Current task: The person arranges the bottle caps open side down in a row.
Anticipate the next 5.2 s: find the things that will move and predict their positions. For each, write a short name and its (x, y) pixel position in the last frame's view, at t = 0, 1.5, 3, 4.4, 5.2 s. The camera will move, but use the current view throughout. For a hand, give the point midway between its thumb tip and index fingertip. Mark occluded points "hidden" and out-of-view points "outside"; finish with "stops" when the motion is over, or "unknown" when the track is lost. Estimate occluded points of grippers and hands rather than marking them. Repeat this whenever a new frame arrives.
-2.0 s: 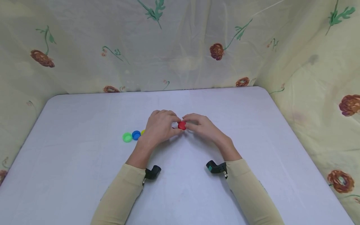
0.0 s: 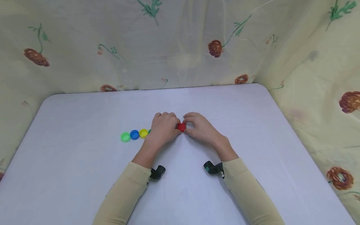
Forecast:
left hand: (184, 127) (183, 128) (180, 128) (173, 130) (174, 130)
right hand: (188, 127) (188, 127) (185, 126) (177, 129) (177, 130)

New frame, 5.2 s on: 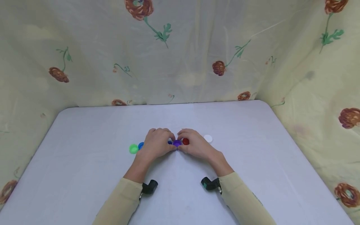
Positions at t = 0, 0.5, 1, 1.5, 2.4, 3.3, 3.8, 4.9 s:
right hand: (182, 142) (183, 142) (183, 141) (183, 140) (183, 136) (184, 135) (183, 135) (182, 140)

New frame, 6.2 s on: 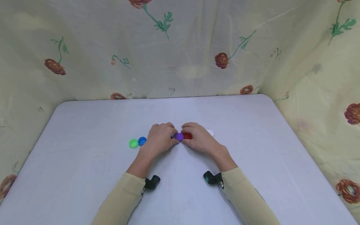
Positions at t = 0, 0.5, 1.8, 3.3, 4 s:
left hand: (182, 135) (182, 135) (181, 136) (173, 137) (173, 138)
right hand: (186, 135) (186, 135) (185, 134) (177, 137) (175, 138)

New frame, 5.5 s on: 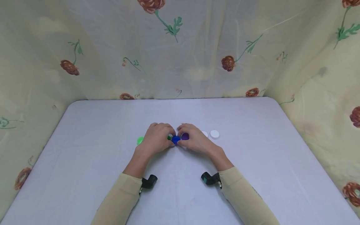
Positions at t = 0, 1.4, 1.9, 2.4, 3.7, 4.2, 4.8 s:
dark blue bottle cap: (176, 139) (176, 137) (177, 135) stops

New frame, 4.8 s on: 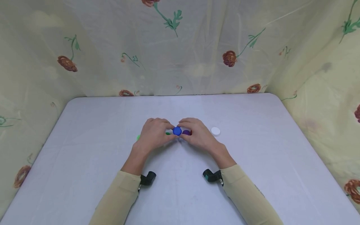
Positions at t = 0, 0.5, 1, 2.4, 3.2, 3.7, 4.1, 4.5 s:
left hand: (180, 132) (180, 132) (179, 133) (180, 134) (174, 132) (170, 134) stops
right hand: (183, 130) (182, 131) (183, 132) (184, 133) (180, 132) (175, 134) stops

